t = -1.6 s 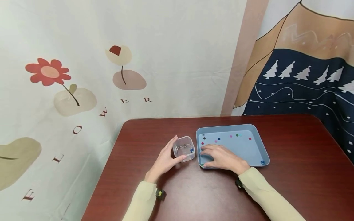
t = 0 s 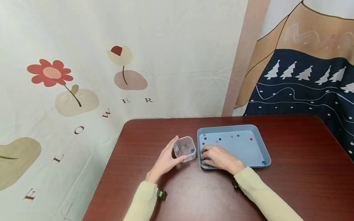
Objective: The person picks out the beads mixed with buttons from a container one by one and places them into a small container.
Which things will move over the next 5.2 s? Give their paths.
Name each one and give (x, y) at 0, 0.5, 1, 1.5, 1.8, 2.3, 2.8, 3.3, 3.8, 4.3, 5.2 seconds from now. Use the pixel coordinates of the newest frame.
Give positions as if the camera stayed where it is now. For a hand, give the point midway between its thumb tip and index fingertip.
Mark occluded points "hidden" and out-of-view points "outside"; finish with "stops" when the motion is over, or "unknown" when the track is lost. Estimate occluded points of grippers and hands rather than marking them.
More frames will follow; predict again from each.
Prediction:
green glass bead: (202, 163) (203, 160) (206, 154) (205, 145) (203, 142) (193, 139) (190, 140) (189, 142) (186, 146) stops
right hand: (197, 162) (198, 160) (201, 155) (200, 148) (197, 143) (188, 141) (184, 141) (184, 144) (186, 144) (195, 143) (204, 151)

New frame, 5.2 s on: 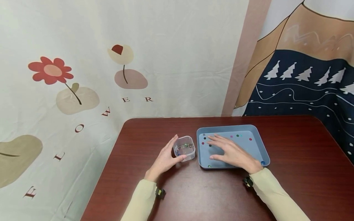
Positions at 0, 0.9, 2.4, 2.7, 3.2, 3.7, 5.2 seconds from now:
green glass bead: (209, 166) (209, 166) (209, 166) (209, 166) (209, 166) (202, 162) (201, 148)
right hand: (204, 151) (205, 158) (203, 160) (200, 159) (198, 160) (197, 162) (196, 150)

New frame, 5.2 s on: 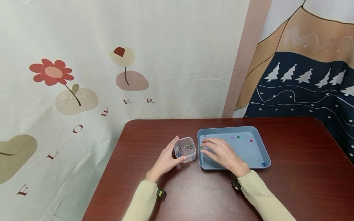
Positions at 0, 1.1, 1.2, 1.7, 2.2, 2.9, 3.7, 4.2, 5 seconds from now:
green glass bead: (201, 148) (191, 142) (191, 142) (189, 143) (190, 145) (193, 151) stops
right hand: (196, 151) (186, 143) (186, 144) (184, 146) (186, 147) (210, 142) (250, 147) (259, 153) (258, 156)

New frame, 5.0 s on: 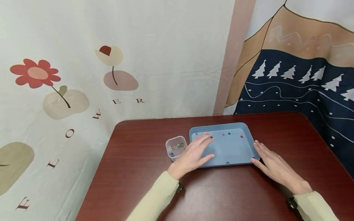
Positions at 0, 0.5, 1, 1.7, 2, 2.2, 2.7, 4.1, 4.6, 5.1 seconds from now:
dark green glass bead: (227, 163) (227, 163) (227, 163) (227, 163) (227, 162) (226, 161) (226, 157) (182, 143) (179, 145) (178, 146)
left hand: (210, 148) (220, 153) (225, 161) (224, 164) (223, 164) (223, 163) (222, 159) (178, 145) (173, 147) (172, 148)

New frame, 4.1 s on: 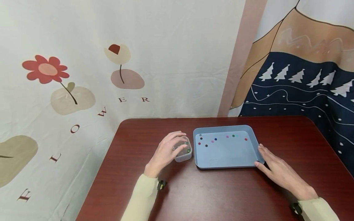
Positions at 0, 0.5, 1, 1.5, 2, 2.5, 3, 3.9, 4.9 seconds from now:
dark green glass bead: (186, 143) (183, 145) (182, 146) (184, 148) (187, 149) stops
left hand: (182, 145) (177, 147) (176, 148) (181, 144) (198, 147) (224, 149) (244, 152) (253, 159) (254, 162)

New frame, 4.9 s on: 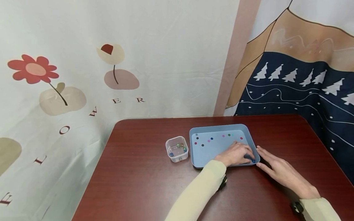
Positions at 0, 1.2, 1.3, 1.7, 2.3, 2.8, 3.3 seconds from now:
blue glass bead: (252, 161) (252, 160) (252, 158) (246, 150) (225, 141) (197, 137) (181, 142)
left hand: (249, 161) (248, 159) (248, 157) (243, 151) (221, 143) (193, 139) (176, 144)

